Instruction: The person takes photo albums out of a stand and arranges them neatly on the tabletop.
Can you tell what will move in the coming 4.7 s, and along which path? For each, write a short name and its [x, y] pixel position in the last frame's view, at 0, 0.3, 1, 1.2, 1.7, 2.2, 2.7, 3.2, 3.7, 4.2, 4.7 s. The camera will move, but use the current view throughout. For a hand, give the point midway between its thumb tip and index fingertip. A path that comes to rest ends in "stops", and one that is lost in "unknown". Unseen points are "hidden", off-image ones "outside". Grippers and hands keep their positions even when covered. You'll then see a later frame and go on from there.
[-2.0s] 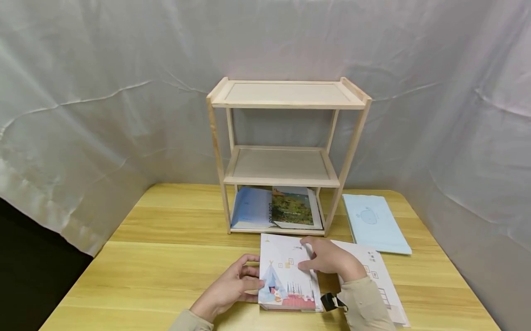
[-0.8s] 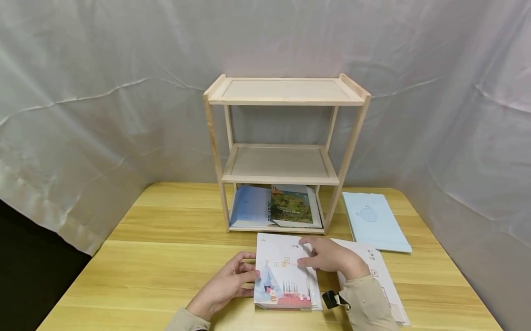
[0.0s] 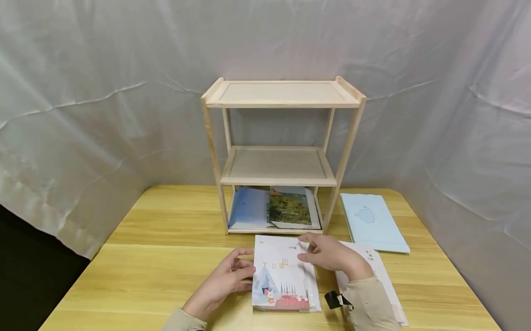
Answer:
left hand: [256, 261] [253, 255] [254, 239] [256, 233] [261, 221] [265, 211] [269, 203] [268, 201] [271, 200] [283, 202] [282, 202]
right hand: [298, 249] [299, 245] [310, 224] [312, 221] [308, 218] [306, 213] [303, 212] [301, 213] [300, 216] stops

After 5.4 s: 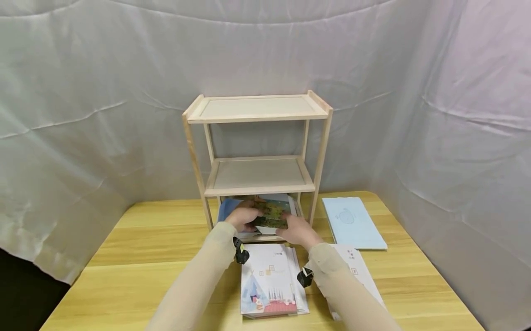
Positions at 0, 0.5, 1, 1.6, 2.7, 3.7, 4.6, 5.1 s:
photo album with green landscape painting: [270, 213] [271, 211] [272, 212] [272, 212] [270, 213] [265, 215] [260, 222] [256, 229]
left hand: [265, 209] [260, 206] [261, 206] [262, 205] [264, 215] [253, 208] [243, 214] [236, 221]

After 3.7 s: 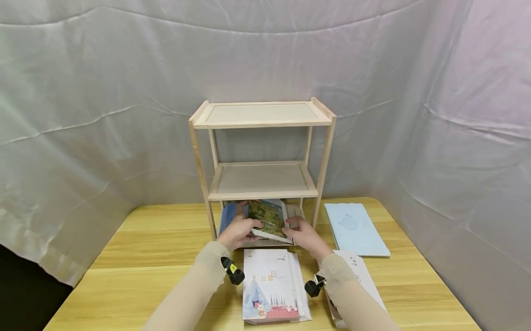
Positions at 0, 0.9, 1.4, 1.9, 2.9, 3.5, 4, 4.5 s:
photo album with green landscape painting: [268, 220] [262, 226] [258, 233] [248, 245] [235, 263] [223, 270] [215, 274] [207, 277]
left hand: [256, 212] [246, 218] [239, 225] [228, 239] [213, 259] [200, 267] [193, 270] [186, 273]
right hand: [286, 224] [281, 226] [280, 233] [272, 242] [258, 261] [247, 268] [240, 272] [231, 275]

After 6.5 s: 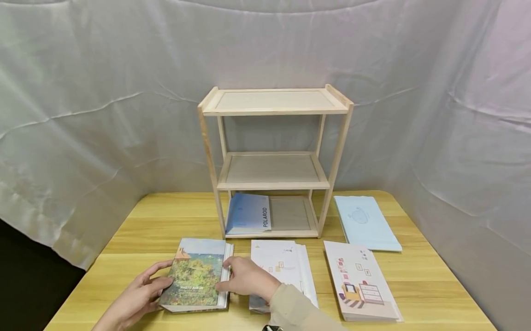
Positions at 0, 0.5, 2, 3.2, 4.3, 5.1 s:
left hand: [176, 270] [178, 270] [177, 269] [176, 269] [175, 259] [207, 247]
right hand: [220, 277] [219, 279] [219, 279] [220, 277] [218, 277] [232, 253]

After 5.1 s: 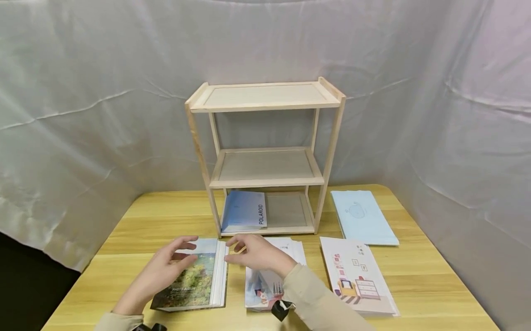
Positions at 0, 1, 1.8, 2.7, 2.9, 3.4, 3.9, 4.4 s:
left hand: [201, 246] [221, 228] [230, 225] [239, 221] stops
right hand: [227, 252] [243, 228] [260, 210] [260, 206] [261, 207] [264, 209] stops

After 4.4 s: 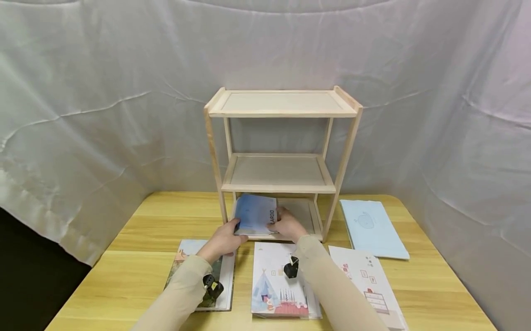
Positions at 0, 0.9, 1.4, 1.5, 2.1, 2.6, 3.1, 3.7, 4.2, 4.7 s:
blue gradient Polaroid album: [256, 215] [255, 216] [255, 216] [255, 216] [255, 215] [256, 216] [258, 219] [262, 222] [264, 223] [264, 228]

